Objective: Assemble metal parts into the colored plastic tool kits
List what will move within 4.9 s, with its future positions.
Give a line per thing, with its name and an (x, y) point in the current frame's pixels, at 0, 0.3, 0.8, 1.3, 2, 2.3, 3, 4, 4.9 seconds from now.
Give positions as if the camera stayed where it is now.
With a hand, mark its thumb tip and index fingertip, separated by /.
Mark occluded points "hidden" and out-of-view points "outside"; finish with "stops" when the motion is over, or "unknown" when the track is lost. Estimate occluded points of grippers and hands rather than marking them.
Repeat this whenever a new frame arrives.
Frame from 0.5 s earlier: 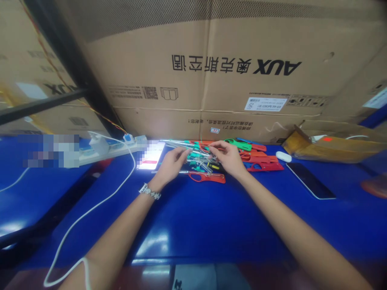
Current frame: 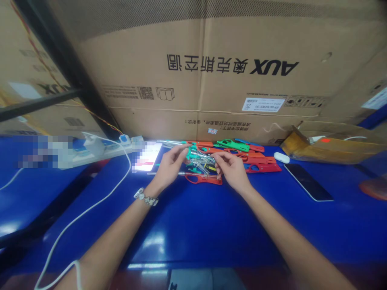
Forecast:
small green plastic trigger: hidden hidden hidden (195, 159) (199, 161) (198, 161) hidden (192, 185) (192, 185)
small black igniter with wire: hidden hidden hidden hidden hidden hidden (207, 167) (201, 171) (201, 176)
left hand: (189, 150)/(192, 147) (191, 151)/(191, 150) (197, 156)/(194, 148) (196, 156)/(193, 152) (198, 159)/(194, 159) (197, 158)/(194, 160) (187, 151)/(183, 156) (202, 174)/(204, 172) (200, 171)/(202, 173)
right hand: (213, 155)/(211, 158) (206, 162)/(209, 161) (206, 160)/(205, 159) (205, 164)/(204, 161) (206, 164)/(209, 164) (204, 167)/(209, 165) (206, 173)/(211, 172) (205, 175)/(208, 175) (202, 179)/(202, 182)

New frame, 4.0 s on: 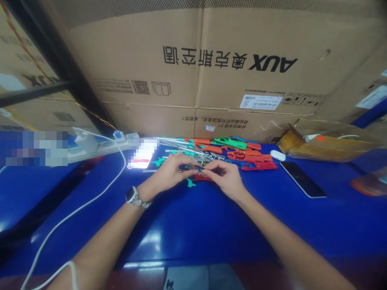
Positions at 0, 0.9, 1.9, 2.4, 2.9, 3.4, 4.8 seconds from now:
left hand: (199, 171)/(201, 169) (197, 169)/(200, 170) (197, 178)/(201, 177) (198, 175)/(199, 177) (194, 175)/(199, 177) (185, 164)/(187, 164) (179, 165)/(181, 165)
right hand: (202, 172)/(205, 172) (199, 177)/(199, 179) (203, 178)/(198, 177) (205, 180)/(197, 178) (207, 182)/(197, 175) (211, 175)/(205, 174) (192, 160)/(191, 162)

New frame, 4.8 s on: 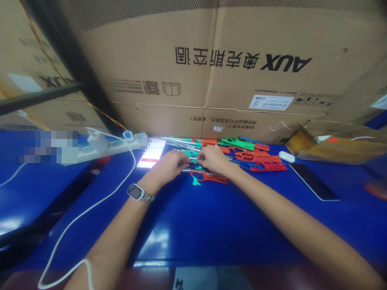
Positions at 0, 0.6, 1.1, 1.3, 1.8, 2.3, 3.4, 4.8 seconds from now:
left hand: (187, 165)/(189, 165) (203, 168)/(207, 167) (207, 166)/(211, 165) (206, 166)/(208, 165) (204, 171)/(203, 173) (193, 166)/(198, 162) (204, 176)/(205, 182) (184, 173)/(190, 173)
right hand: (200, 160)/(199, 162) (215, 164)/(214, 163) (214, 164)/(214, 166) (212, 167)/(212, 167) (211, 173)/(208, 172) (210, 177)/(209, 177) (216, 185)/(208, 179) (203, 169)/(202, 173)

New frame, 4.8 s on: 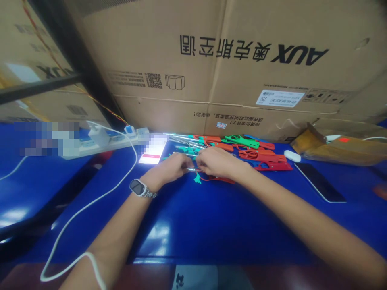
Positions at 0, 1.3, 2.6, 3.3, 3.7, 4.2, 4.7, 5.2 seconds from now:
left hand: (186, 170)/(192, 171) (199, 179)/(202, 171) (200, 172)/(201, 175) (191, 173)/(195, 175) (191, 172)/(194, 177) (199, 170)/(203, 174) (197, 171)/(199, 178) (201, 173)/(206, 174)
right hand: (206, 167)/(204, 171) (209, 181)/(209, 170) (205, 182)/(204, 177) (205, 181)/(203, 177) (205, 181)/(203, 176) (208, 183)/(205, 168) (213, 181)/(207, 172) (220, 189)/(213, 178)

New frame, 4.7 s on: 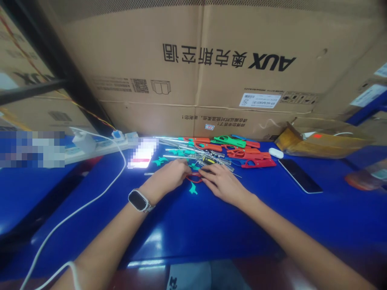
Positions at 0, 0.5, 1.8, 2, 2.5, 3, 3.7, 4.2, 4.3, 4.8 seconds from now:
small green plastic trigger: (193, 188) (193, 188) (193, 188) (193, 187) (195, 182) (195, 172) stops
left hand: (187, 172)/(189, 179) (190, 173)/(196, 175) (183, 169)/(187, 169) (186, 173)/(187, 173) (189, 183)/(197, 176) (195, 178)/(197, 172) (197, 178)/(200, 174) stops
right hand: (203, 181)/(197, 173) (209, 188)/(202, 178) (200, 179)/(199, 177) (192, 194)/(197, 189) (196, 188)/(200, 187) (199, 179)/(200, 176) (206, 180)/(204, 177) (206, 181)/(203, 180) stops

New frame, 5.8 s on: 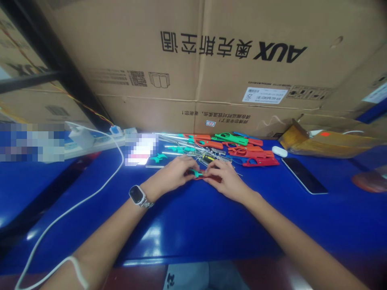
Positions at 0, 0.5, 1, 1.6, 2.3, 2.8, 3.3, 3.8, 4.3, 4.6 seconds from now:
left hand: (196, 176)/(198, 174) (193, 175)/(198, 172) (194, 175)/(200, 173) (191, 174)/(193, 173) (191, 169)/(194, 173) (193, 170)/(197, 173) (194, 170)/(199, 173) (188, 171)/(194, 163) (189, 170)/(193, 173) (190, 171)/(191, 173)
right hand: (205, 179)/(204, 179) (205, 180)/(204, 179) (205, 179)/(204, 179) (206, 179)/(204, 179) (206, 179)/(203, 178) (206, 178)/(208, 174) (206, 178)/(203, 173) (207, 179)/(198, 174) stops

